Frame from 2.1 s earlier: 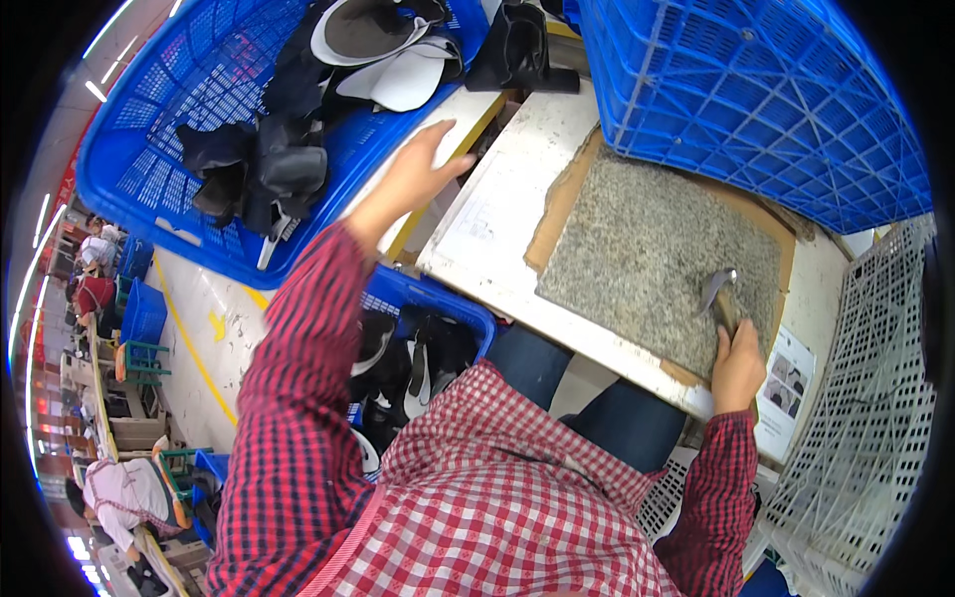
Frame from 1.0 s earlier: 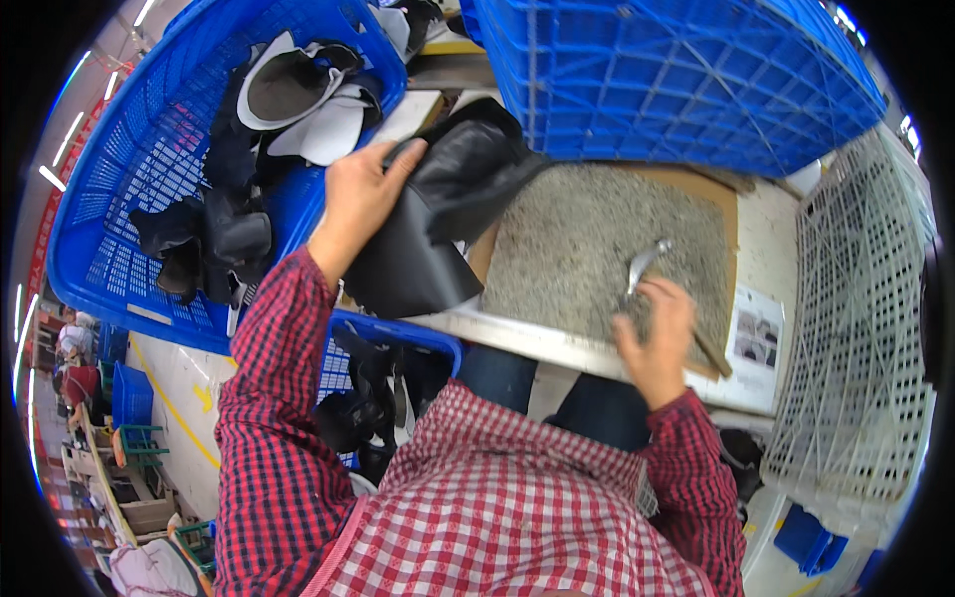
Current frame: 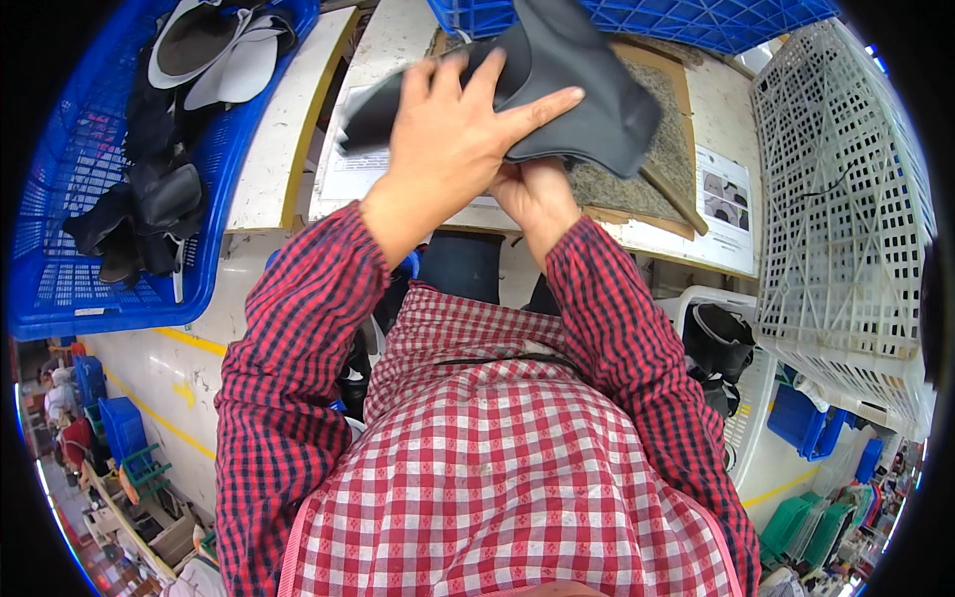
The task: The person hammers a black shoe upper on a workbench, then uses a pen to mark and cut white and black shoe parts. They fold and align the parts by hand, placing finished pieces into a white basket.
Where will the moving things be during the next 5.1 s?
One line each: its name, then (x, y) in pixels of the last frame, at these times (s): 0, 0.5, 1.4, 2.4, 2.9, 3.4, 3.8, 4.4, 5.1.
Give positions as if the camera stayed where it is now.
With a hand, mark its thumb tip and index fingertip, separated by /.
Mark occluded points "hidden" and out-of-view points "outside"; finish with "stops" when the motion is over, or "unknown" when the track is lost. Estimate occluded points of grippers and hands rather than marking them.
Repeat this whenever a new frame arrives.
hammer with wooden handle: (664, 191) (624, 149) (535, 132) (613, 149) (610, 149) (562, 117) (573, 117) (597, 145) (592, 160)
black leather shoe upper: (537, 93) (503, 111) (473, 115) (550, 117) (555, 102) (531, 97) (537, 91) (278, 277) hidden
left hand: (490, 125)/(564, 102) (436, 133)/(479, 78) (460, 129)/(460, 81) (575, 121)/(608, 33) (502, 88)/(522, 64) (514, 58)/(518, 48) (505, 64)/(508, 51) (272, 339)/(265, 276) (296, 41)/(286, 43)
right hand: (510, 125)/(494, 113) (633, 169)/(643, 148) (545, 155)/(574, 156) (616, 182)/(637, 188) (617, 189)/(634, 176) (575, 153)/(599, 153) (589, 149)/(611, 143) (616, 164)/(629, 161) (612, 183)/(617, 170)

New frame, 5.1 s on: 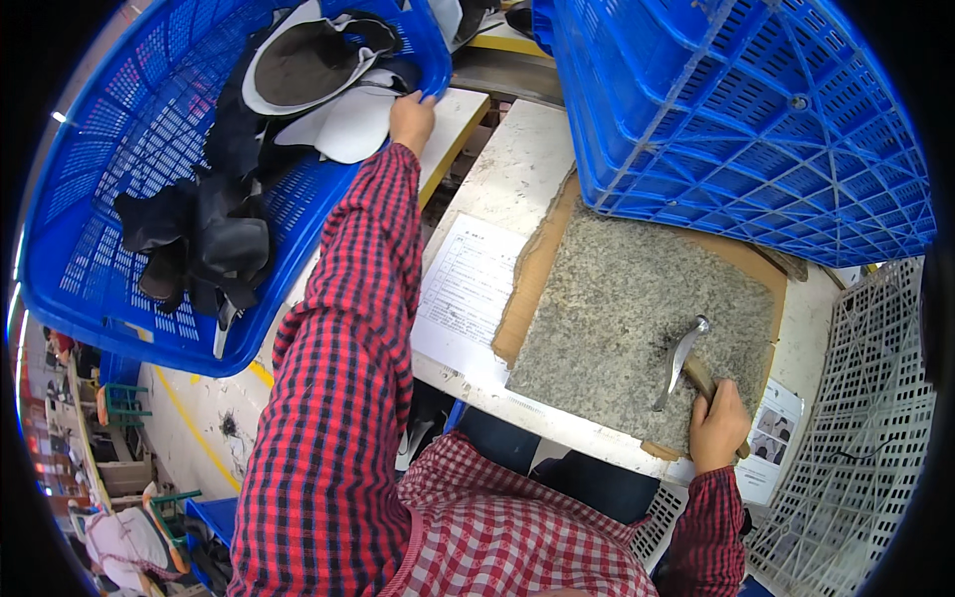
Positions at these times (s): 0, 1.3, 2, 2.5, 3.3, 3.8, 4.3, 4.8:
hammer with wooden handle: (698, 376) (741, 436) (707, 424) (760, 389) (734, 392) (717, 405) (699, 420) (760, 447)
black leather shoe upper: (343, 122) (579, 294) (718, 424) (731, 376) (736, 383) (732, 396) (729, 347) (747, 360)
left hand: (433, 94)/(420, 90) (455, 307)/(518, 251) (712, 376)/(734, 365) (736, 355)/(737, 302) (736, 370)/(727, 311) (744, 378)/(725, 328) (654, 329)/(630, 270) (853, 256)/(844, 216)
right hand: (704, 397)/(715, 388) (720, 454)/(734, 431) (701, 455)/(712, 458) (738, 421)/(748, 426) (732, 421)/(742, 420) (707, 433)/(720, 433) (686, 447)/(704, 438) (725, 490)/(745, 470)

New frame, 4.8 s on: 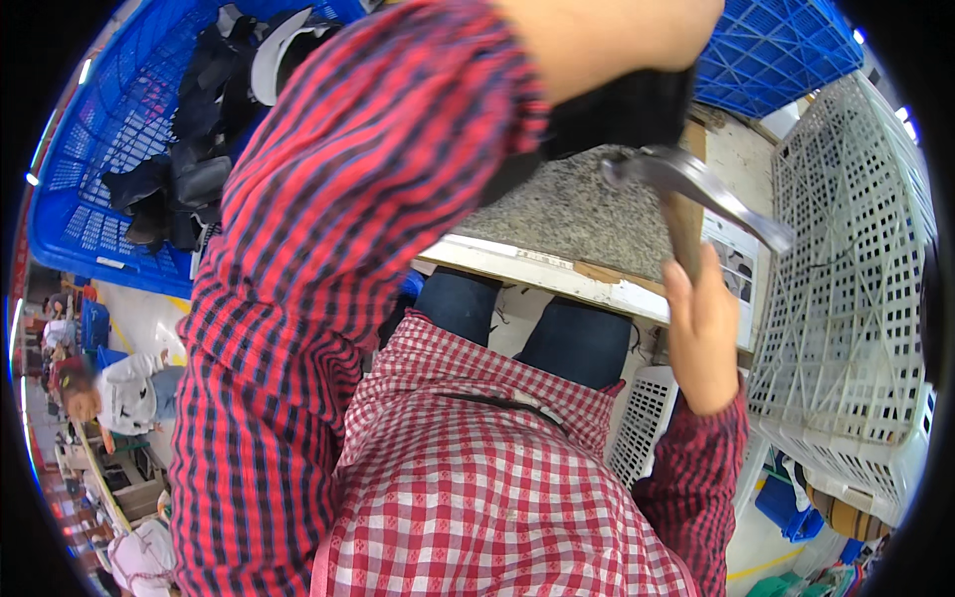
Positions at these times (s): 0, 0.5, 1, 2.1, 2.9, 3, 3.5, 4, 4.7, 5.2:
hammer with wooden handle: (682, 224) (609, 228) (617, 221) (593, 213) (612, 248) (619, 214) (603, 208) (601, 203) (653, 256) (628, 279)
black leather shoe upper: (604, 116) (547, 142) (533, 177) (522, 184) (318, 304) (298, 347) hidden hidden hidden hidden
black leather shoe upper: (293, 54) (293, 54) (293, 54) (293, 54) (293, 54) (293, 54) (301, 48) (371, 152) (392, 96) (530, 195)
left hand: (656, 13)/outside (527, 138)/(579, 97) (505, 189)/(526, 132) (519, 190)/(520, 132) (300, 354)/(287, 292) (278, 336)/(268, 278) (277, 76)/(282, 67) (343, 176)/(322, 148) (381, 55)/(377, 18) (542, 192)/(573, 126)
right hand: (662, 273)/(680, 259) (610, 260)/(628, 260) (620, 253)/(640, 251) (580, 246)/(604, 244) (599, 280)/(615, 273) (621, 241)/(637, 240) (620, 233)/(630, 226) (617, 232)/(627, 218) (640, 280)/(648, 278) (621, 307)/(632, 309)

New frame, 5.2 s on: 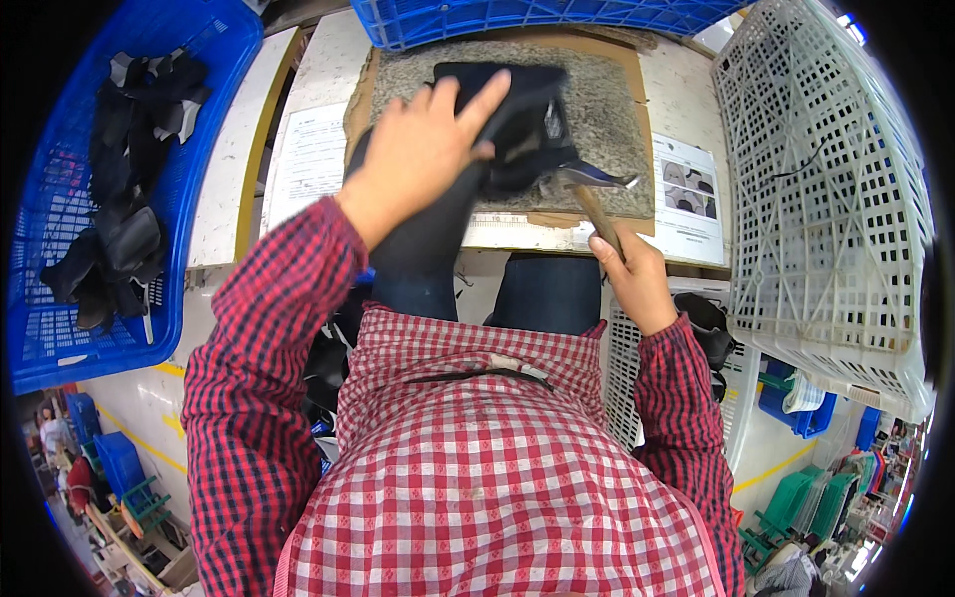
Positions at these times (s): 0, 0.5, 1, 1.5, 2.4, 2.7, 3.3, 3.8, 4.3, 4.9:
hammer with wooden handle: (592, 212) (592, 223) (606, 172) (546, 162) (550, 210) (599, 195) (602, 212) (614, 172) (590, 209) (570, 215)
black leather shoe upper: (470, 149) (494, 93) (481, 134) (479, 138) (483, 119) (588, 103) (617, 142) (608, 138) (601, 134) (450, 152)
left hand: (481, 143)/(500, 67) (473, 70)/(524, 42) (456, 129)/(461, 84) (472, 139)/(468, 90) (456, 107)/(484, 77) (572, 137)/(585, 91) (542, 124)/(601, 112) (591, 102)/(604, 91) (588, 102)/(604, 87) (364, 221)/(374, 171)
right hand: (593, 242)/(604, 241) (589, 251)/(599, 251) (608, 213)/(620, 213) (560, 176)/(584, 181) (561, 243)/(575, 231) (602, 232)/(616, 227) (604, 234)/(617, 230) (619, 201)/(639, 202) (611, 229)/(626, 220) (572, 250)/(577, 253)

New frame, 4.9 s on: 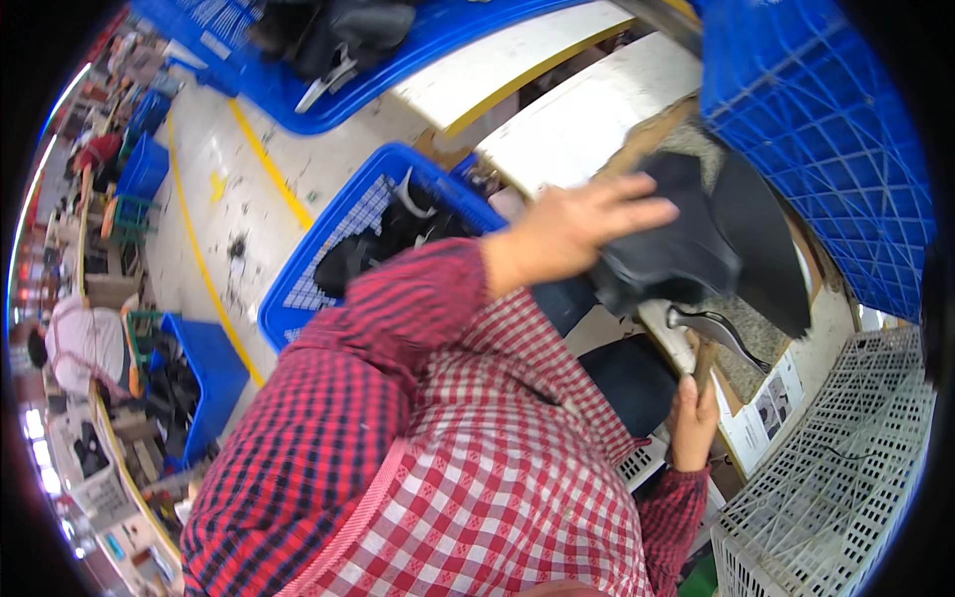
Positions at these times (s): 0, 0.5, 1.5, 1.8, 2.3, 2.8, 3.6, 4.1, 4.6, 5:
hammer with wooden handle: (706, 355) (664, 306) (758, 305) (749, 328) (757, 309) (780, 368) (805, 383) stops
black leather shoe upper: (689, 242) (357, 274) hidden hidden hidden hidden hidden hidden hidden hidden
blue plastic basket: (336, 37) (336, 37) outside outside outside outside stops
blue plastic crate with ribbed base: (828, 149) (828, 149) (828, 149) (828, 149) (828, 149) (828, 149) (828, 149) (828, 149) (828, 149) (840, 101)
stack of black and white shoe parts: hidden hidden (341, 29) (341, 29) (341, 29) (340, 45) (482, 91) (476, 71) (480, 84) (480, 84)
black pen: hidden hidden hidden hidden hidden hidden hidden (778, 343) (798, 259) (757, 189)
left hand: (604, 224)/(661, 210) (361, 354)/(366, 336) (265, 76)/(258, 78) (317, 102)/(301, 88) (259, 109)/(217, 105) (289, 109)/(282, 80) (479, 100)/(489, 70) (428, 73)/(388, 34) (661, 77)/(651, 77) (680, 42)/(708, 63)
right hand: (684, 378)/(681, 381) (648, 342)/(651, 356) (739, 321)/(763, 309) (711, 290)/(730, 278) (743, 340)/(750, 319) (766, 389)/(785, 388) (759, 335)/(764, 354) (766, 345)/(770, 351) (812, 225)/(794, 224) (804, 190)/(775, 184)

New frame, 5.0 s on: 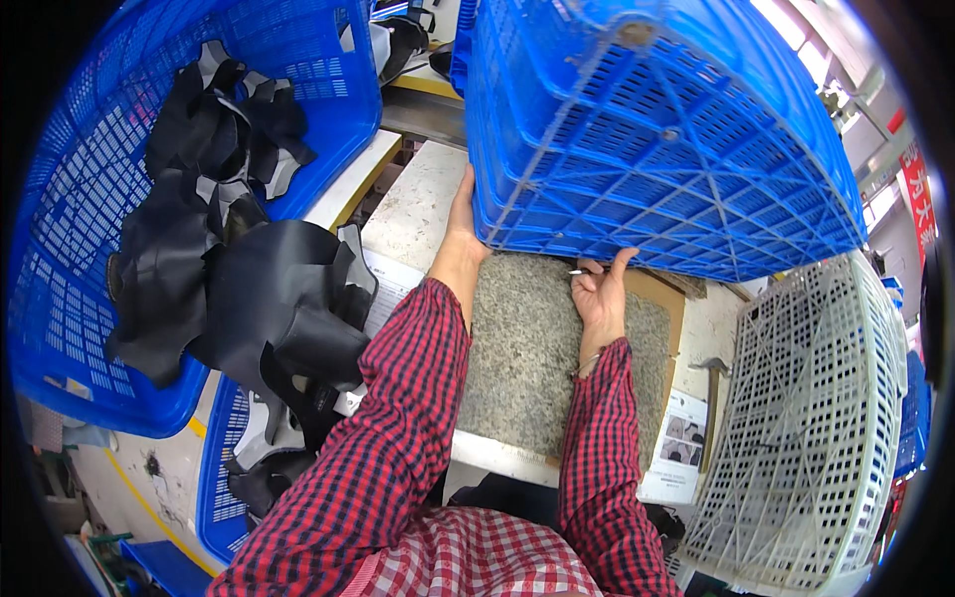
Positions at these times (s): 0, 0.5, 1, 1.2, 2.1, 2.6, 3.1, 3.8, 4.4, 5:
blue plastic crate with ribbed base: (657, 149) (615, 133) (643, 165) (649, 184) (657, 171) (695, 208) stops
stack of black and white shoe parts: (291, 310) (291, 310) (291, 310) (291, 310) (291, 310) (291, 310) (291, 287) (373, 253) (438, 297) hidden
black pen: (591, 272) (583, 246) (588, 252) (627, 250) (647, 231) (646, 290) (625, 501) (598, 514) (609, 396) (602, 395)
left hand: (471, 158)/(507, 161) (473, 139)/(507, 138) (459, 150)/(484, 147) (449, 147)/(472, 145) (502, 195)/(475, 153) (508, 385)/(512, 321) (217, 311)/(227, 314) (425, 314)/(436, 310) (522, 399)/(544, 380) unknown
right hand: (639, 246)/(608, 255) (628, 225)/(603, 232) (622, 220)/(585, 234) (646, 230)/(626, 222) (651, 211)/(639, 204) (667, 273)/(652, 254) (634, 484)/(620, 490) (616, 490)/(589, 499) (575, 382)/(577, 388) (560, 387)/(569, 394)

